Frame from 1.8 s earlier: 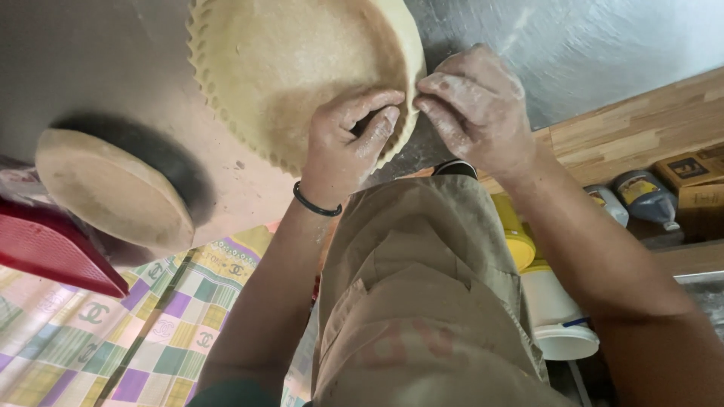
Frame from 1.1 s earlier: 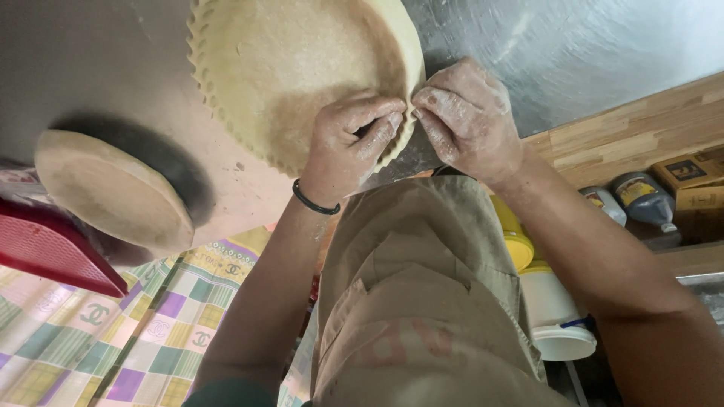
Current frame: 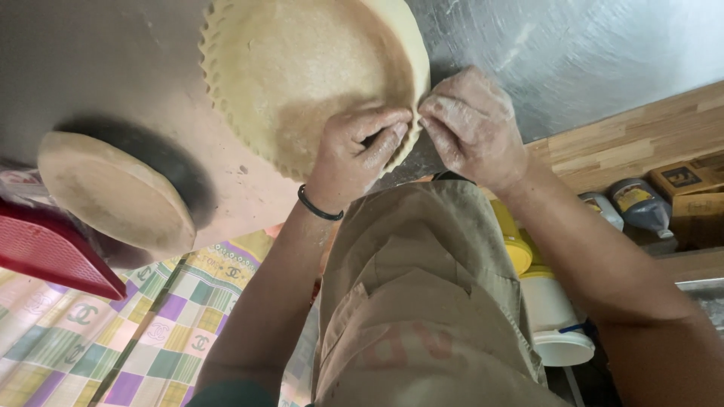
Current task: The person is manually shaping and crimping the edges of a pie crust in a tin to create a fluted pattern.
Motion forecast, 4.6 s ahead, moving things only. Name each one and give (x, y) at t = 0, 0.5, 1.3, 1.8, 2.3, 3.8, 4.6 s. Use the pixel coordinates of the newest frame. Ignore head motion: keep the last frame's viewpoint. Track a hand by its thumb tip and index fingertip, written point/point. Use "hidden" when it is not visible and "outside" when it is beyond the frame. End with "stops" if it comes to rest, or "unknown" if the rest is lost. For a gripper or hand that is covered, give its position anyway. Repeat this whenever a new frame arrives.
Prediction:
right hand: (421, 111)/(422, 109) (424, 111)/(429, 95) (429, 114)/(432, 111) (422, 111)/(425, 99) (426, 125)/(425, 121) (428, 114)/(432, 99) (432, 124)/(432, 116)

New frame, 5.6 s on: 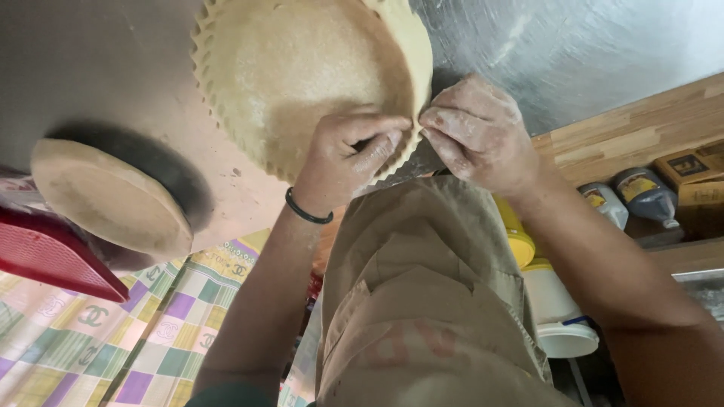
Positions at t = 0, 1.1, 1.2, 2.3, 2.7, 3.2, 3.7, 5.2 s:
left hand: (396, 129)/(407, 119) (387, 114)/(399, 103) (385, 110)/(395, 96) (391, 116)/(399, 97) (396, 119)/(408, 100) (388, 113)/(403, 105) (401, 117)/(412, 108) (393, 106)/(404, 95)
right hand: (423, 118)/(426, 114) (436, 103)/(445, 90) (441, 97)/(452, 81) (434, 100)/(435, 81) (418, 97)/(419, 83) (433, 106)/(430, 102) (422, 101)/(422, 89) (440, 89)/(434, 87)

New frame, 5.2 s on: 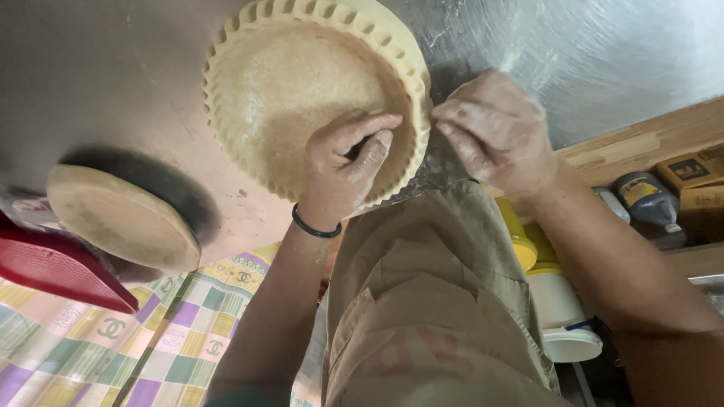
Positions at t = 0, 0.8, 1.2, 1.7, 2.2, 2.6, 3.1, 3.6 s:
left hand: (392, 133)/(402, 123) (400, 135)/(412, 129) (398, 130)/(409, 121) (401, 134)/(413, 120) (404, 135)/(415, 124) (318, 135)/(327, 120) (253, 180)/(243, 155) (272, 176)/(272, 154)
right hand: (436, 118)/(429, 117) (427, 121)/(422, 114) (426, 114)/(427, 102) (424, 112)/(423, 104) (426, 113)/(422, 102) (461, 81)/(448, 84) (451, 121)/(479, 59) (495, 89)/(481, 66)

